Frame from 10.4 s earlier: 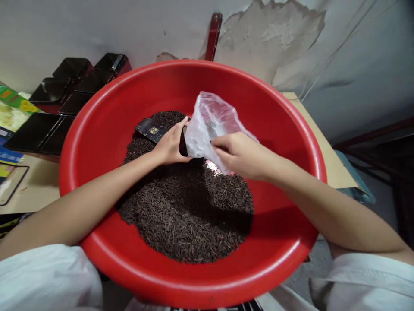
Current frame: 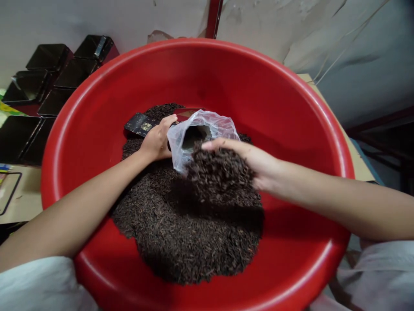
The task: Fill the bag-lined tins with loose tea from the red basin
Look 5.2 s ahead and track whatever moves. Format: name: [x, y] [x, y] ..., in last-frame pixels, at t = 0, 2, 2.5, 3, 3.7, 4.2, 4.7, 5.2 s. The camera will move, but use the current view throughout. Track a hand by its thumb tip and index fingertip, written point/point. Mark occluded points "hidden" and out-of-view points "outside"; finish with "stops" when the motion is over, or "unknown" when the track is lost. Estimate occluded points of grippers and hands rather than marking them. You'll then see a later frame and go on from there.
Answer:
dark red rectangular tea tin: [187, 128] [187, 133] [189, 134] [191, 132] [189, 132] [191, 136] stops
clear plastic liner bag: [201, 136] [204, 128] [204, 129] [194, 139] [205, 147] [206, 141] [208, 135] [207, 139]
handful of loose dark tea: [220, 177] [204, 202] [204, 189] [207, 168] [209, 150] [208, 171] [207, 190] [206, 206]
right hand: [202, 136]/[195, 144] [189, 201]/[189, 196] [202, 210]/[192, 206] unknown

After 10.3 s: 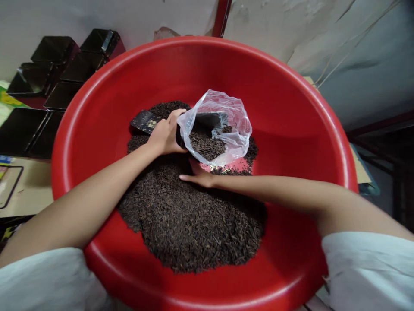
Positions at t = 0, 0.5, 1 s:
right hand: [175, 177]/[183, 154] [169, 193]/[168, 162] [199, 234]/[190, 215]

